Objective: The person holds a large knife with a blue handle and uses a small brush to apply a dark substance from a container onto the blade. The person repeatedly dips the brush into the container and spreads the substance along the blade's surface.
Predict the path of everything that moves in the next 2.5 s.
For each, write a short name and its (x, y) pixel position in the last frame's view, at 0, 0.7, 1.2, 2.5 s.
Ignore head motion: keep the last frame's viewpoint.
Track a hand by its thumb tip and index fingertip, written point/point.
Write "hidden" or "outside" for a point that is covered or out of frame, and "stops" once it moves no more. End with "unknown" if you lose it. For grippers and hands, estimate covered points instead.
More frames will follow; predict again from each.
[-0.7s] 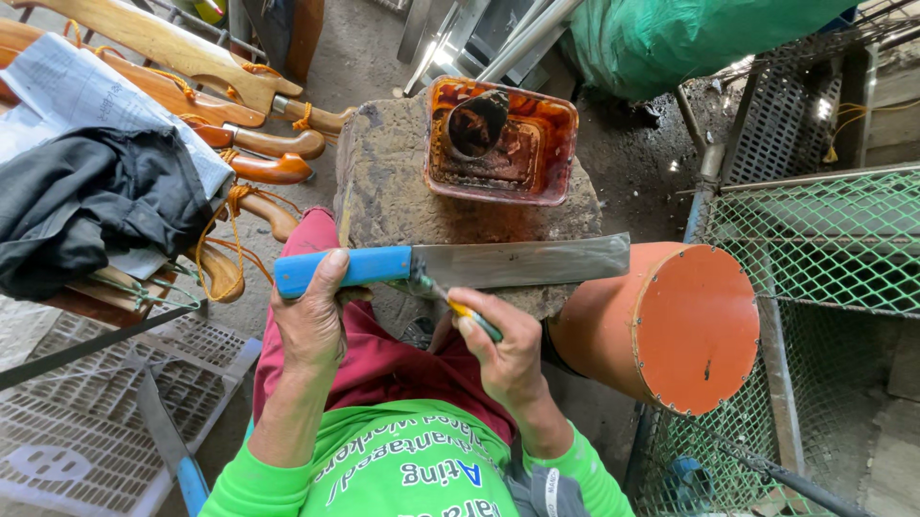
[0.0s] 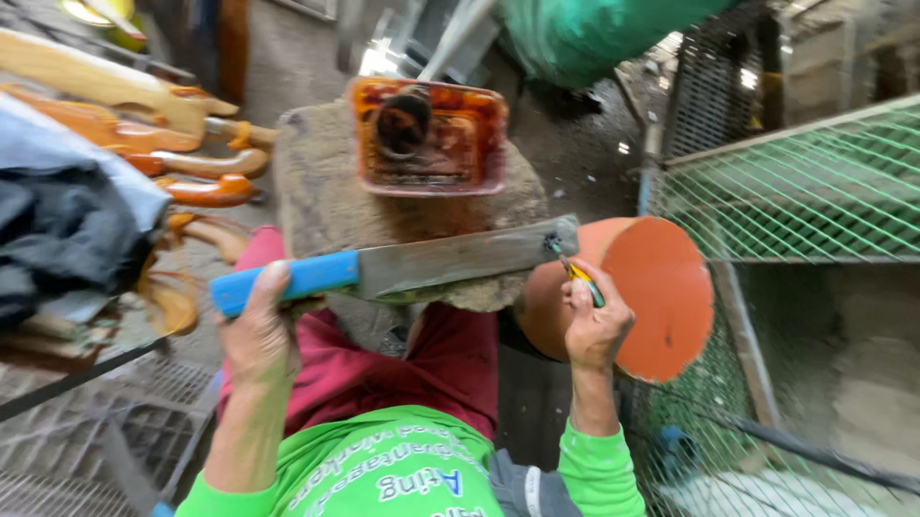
large knife with blue handle: (391, 269) outside outside (177, 424)
small brush with yellow-green handle: (574, 270) (466, 350) (318, 395) (240, 440)
left hand: (280, 262)/(278, 262) outside outside (247, 428)/(241, 403)
right hand: (581, 276)/(577, 257) (505, 368)/(483, 339) (348, 401)/(324, 372) (263, 439)/(232, 437)

